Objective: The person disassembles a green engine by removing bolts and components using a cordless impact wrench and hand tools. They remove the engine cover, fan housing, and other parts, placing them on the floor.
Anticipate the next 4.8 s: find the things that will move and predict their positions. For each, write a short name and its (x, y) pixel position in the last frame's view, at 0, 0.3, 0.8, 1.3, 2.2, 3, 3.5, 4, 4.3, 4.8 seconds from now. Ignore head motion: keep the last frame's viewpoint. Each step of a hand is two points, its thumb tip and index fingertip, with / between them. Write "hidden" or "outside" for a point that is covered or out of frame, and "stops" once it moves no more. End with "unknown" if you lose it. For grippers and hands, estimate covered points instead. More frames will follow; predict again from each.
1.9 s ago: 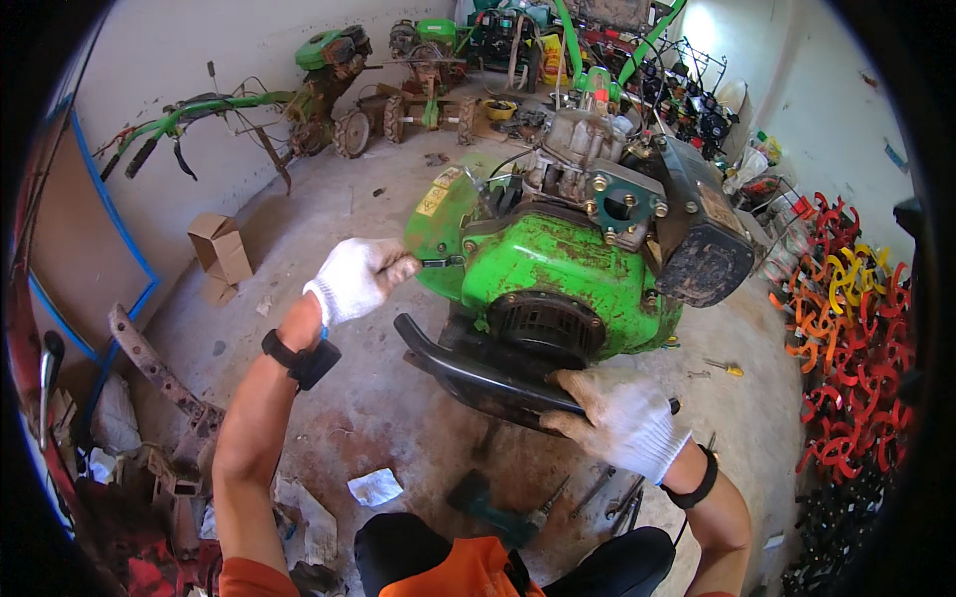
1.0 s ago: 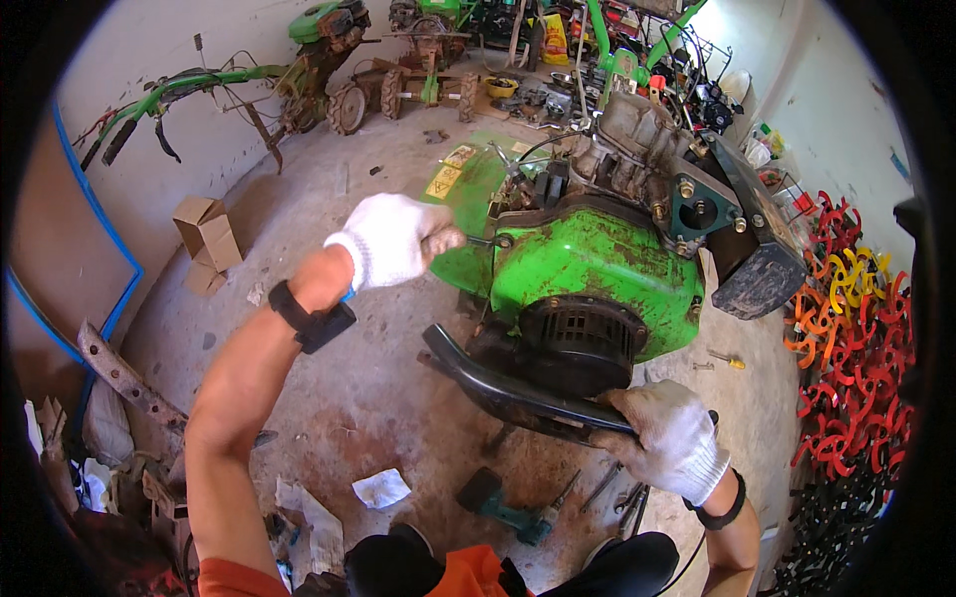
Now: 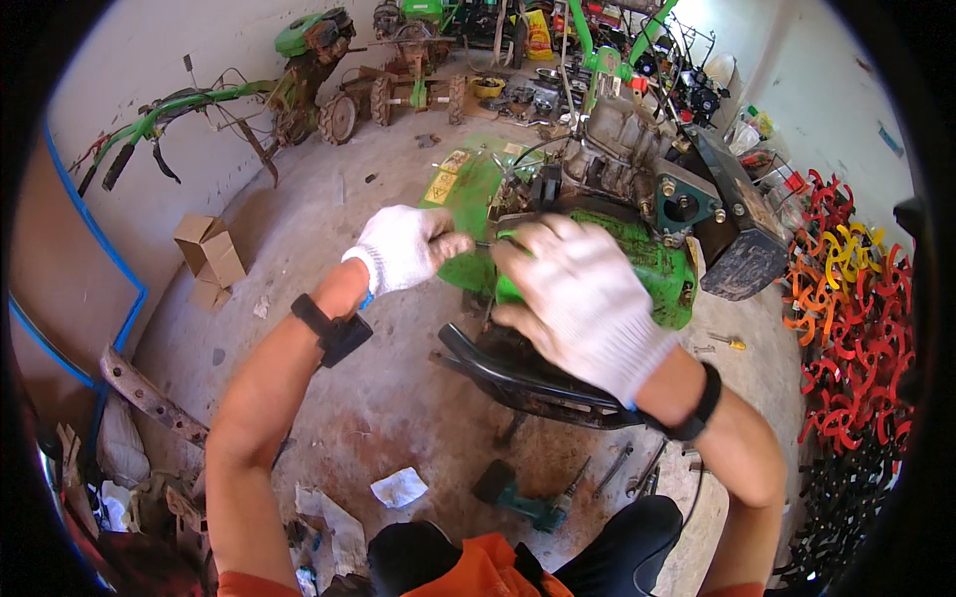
black socket wrench: (472, 243) (466, 242) (445, 233) (457, 247) (481, 276) (474, 254) (483, 242) (481, 237) (496, 265) (483, 260)
left hand: (462, 245)/(442, 240) (462, 243)/(446, 237) (374, 105)/(398, 82) (464, 204)/(446, 162) (479, 274)/(487, 279) (451, 267)/(449, 264) (463, 243)/(445, 239) (471, 233)/(458, 227) (475, 276)/(476, 291) (468, 272)/(455, 275)
right hand: (515, 316)/(515, 265) (510, 245)/(521, 233) (512, 244)/(524, 236) (511, 252)/(524, 247) (589, 388)/(583, 355) (570, 415)/(576, 376) (572, 422)/(574, 376) stops

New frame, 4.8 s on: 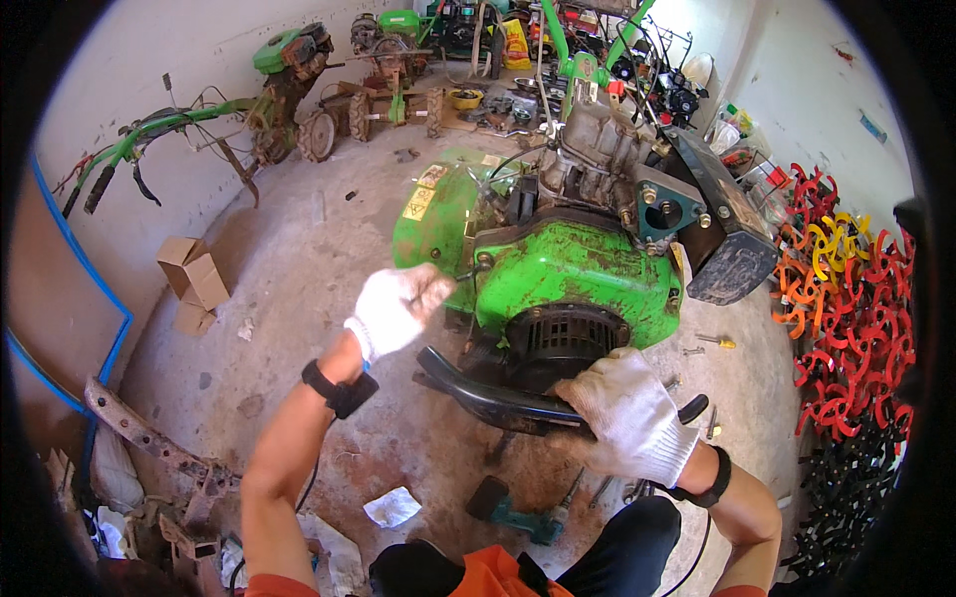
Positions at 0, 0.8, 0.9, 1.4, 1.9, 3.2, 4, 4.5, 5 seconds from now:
black socket wrench: (459, 279) (463, 287) (462, 286) (375, 312) (411, 436) stops
teal cordless impact wrench: (533, 524) (533, 524) (533, 524) (533, 524) (533, 524) (540, 526) (363, 453) (422, 416) (448, 418)
left hand: (448, 290)/(434, 293) (474, 283)/(465, 298) (458, 294)/(458, 310) (374, 325)/(384, 346) (418, 451)/(408, 442) (522, 524)/(530, 512) (389, 456)/(393, 444) (403, 422)/(396, 370) (392, 417)/(382, 384)
right hand: (560, 441)/(565, 396) (566, 441)/(564, 394) (567, 441)/(568, 395) (567, 445)/(566, 388) (612, 438)/(628, 402) (612, 437)/(627, 406) (602, 433)/(616, 409) (596, 441)/(616, 414) (593, 454)/(613, 427)

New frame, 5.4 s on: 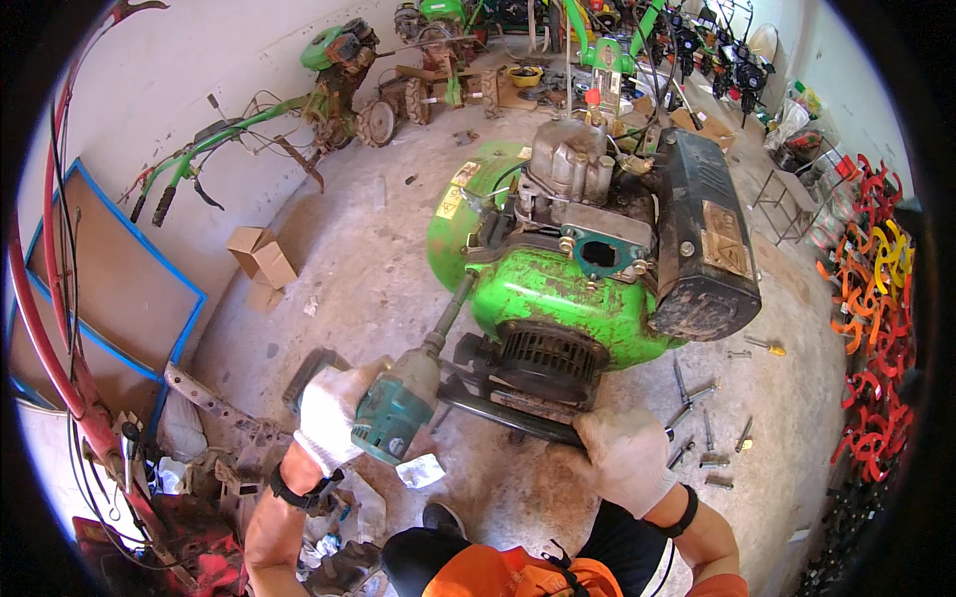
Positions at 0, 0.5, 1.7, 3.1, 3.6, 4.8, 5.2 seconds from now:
teal cordless impact wrench: (391, 412) (321, 502) (315, 531) (292, 455) (285, 445) outside outside
left hand: (394, 411)/(386, 372) (394, 441)/(390, 424) (398, 506)/(388, 492) (402, 406)/(392, 373) (401, 398)/(384, 380) (393, 493)/(376, 462) (519, 484)/(523, 444)
right hand: (561, 457)/(584, 438) (562, 446)/(587, 424) (466, 283)/(468, 283) (486, 259)/(481, 255) (488, 260)/(483, 255) (627, 423)/(603, 387) (656, 338)/(638, 342)

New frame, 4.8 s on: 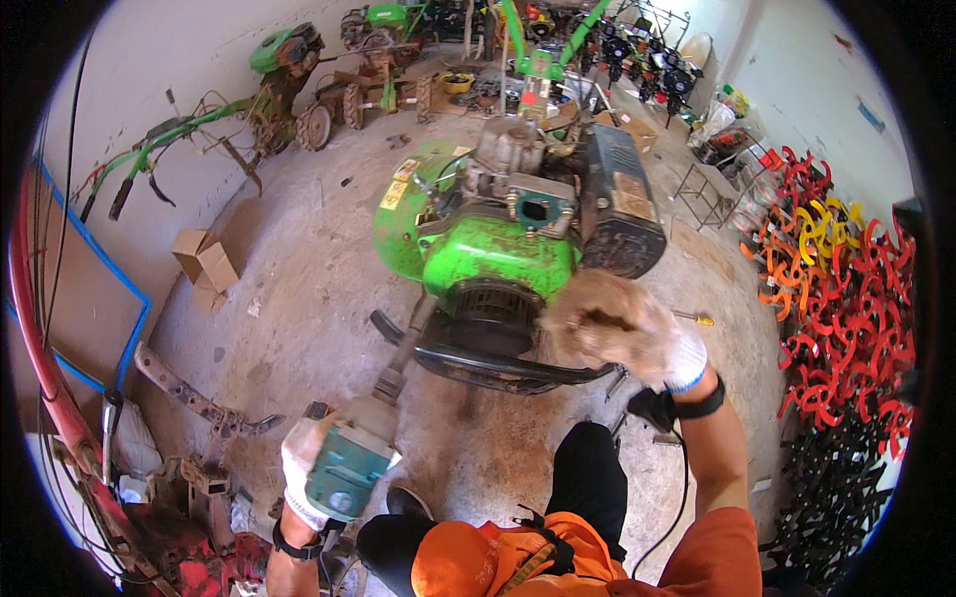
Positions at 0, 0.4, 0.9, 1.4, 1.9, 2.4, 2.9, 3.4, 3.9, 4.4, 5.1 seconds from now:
teal cordless impact wrench: (351, 463) (499, 426) (523, 400) (513, 399) (511, 418) (485, 447) (378, 523) (367, 514) (414, 480) (418, 496) (432, 495)
left hand: (368, 455)/(350, 423) (487, 419)/(486, 377) (512, 397)/(509, 353) (487, 387)/(494, 361) (470, 411)/(494, 363) (450, 434)/(467, 393) (374, 509)/(356, 480) (380, 522)/(372, 506) (415, 495)/(409, 484) (422, 511)/(415, 493) (432, 507)/(429, 486)
right hand: (573, 331)/(548, 313) (586, 294)/(570, 301) (572, 296)/(573, 286) (583, 271)/(574, 279) (557, 280)/(564, 287) (577, 294)/(572, 303) (582, 332)/(578, 333) (568, 315)/(558, 305) (569, 392)/(561, 385) (542, 381)/(546, 375) (578, 407)/(573, 398)

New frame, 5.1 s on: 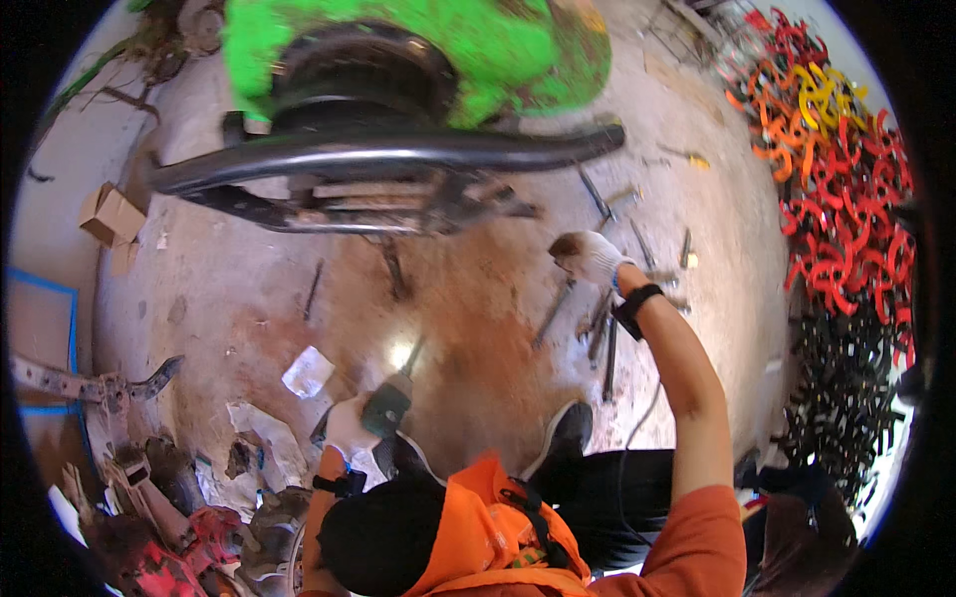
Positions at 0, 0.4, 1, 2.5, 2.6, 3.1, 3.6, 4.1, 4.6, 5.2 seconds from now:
teal cordless impact wrench: (384, 409) (387, 401) (331, 409) (333, 391) (330, 365) (297, 292) (274, 291) (244, 288) stops
left hand: (387, 426)/(379, 397) (389, 422)/(381, 391) (354, 415)/(355, 403) (362, 370)/(353, 357) (354, 351)/(342, 332) (336, 295)/(315, 268) (287, 281)/(281, 251) (259, 261)/(256, 243) (257, 262)/(253, 234) (255, 263)/(248, 245)
right hand: (555, 262)/(548, 252) (525, 206)/(513, 173) (460, 135)/(476, 89) (587, 40)/(552, 29) (605, 40)/(566, 30) (641, 63)/(617, 53) (658, 80)/(631, 69) (660, 86)/(634, 74) (663, 83)/(633, 73) (660, 80)/(627, 72)

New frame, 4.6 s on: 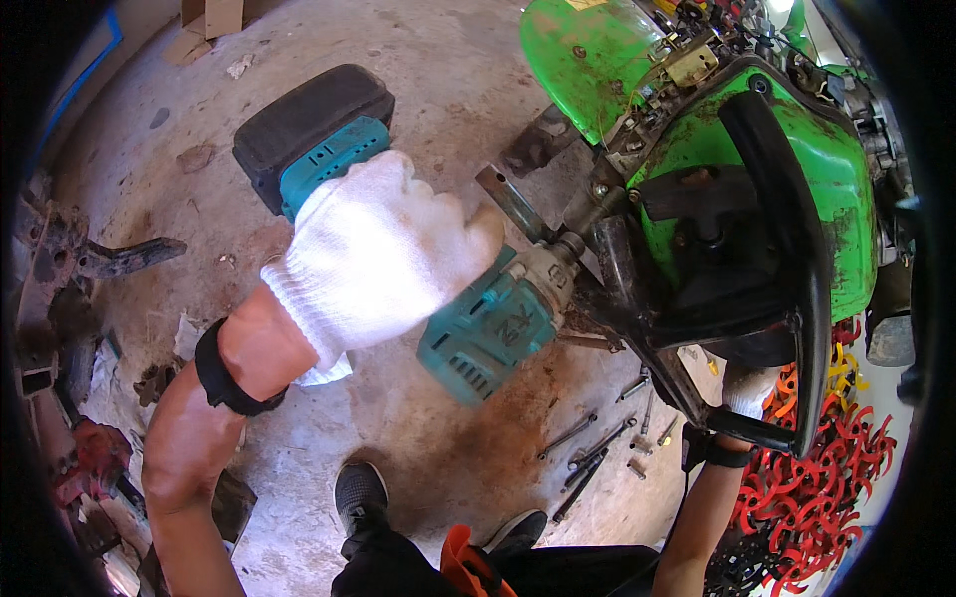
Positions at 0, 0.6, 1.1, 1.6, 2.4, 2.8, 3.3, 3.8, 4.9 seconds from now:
teal cordless impact wrench: (485, 328) (484, 324) (505, 337) (493, 340) (415, 394) (404, 415) stops
left hand: (450, 259)/(481, 224) (442, 255)/(460, 229) (460, 260)/(478, 235) (455, 287)/(479, 255) (390, 395)/(389, 358) (499, 266)/(501, 234) (616, 204)/(617, 178) (453, 398)/(451, 384) (518, 403)/(522, 406)
right hand: (777, 344)/(763, 317) (779, 343)/(762, 314) (780, 336)/(759, 306) (780, 333)/(756, 303) (777, 329)/(748, 297) (769, 321)/(738, 286) (762, 320)/(738, 286) (736, 290)/(731, 275) (567, 443)/(565, 438)

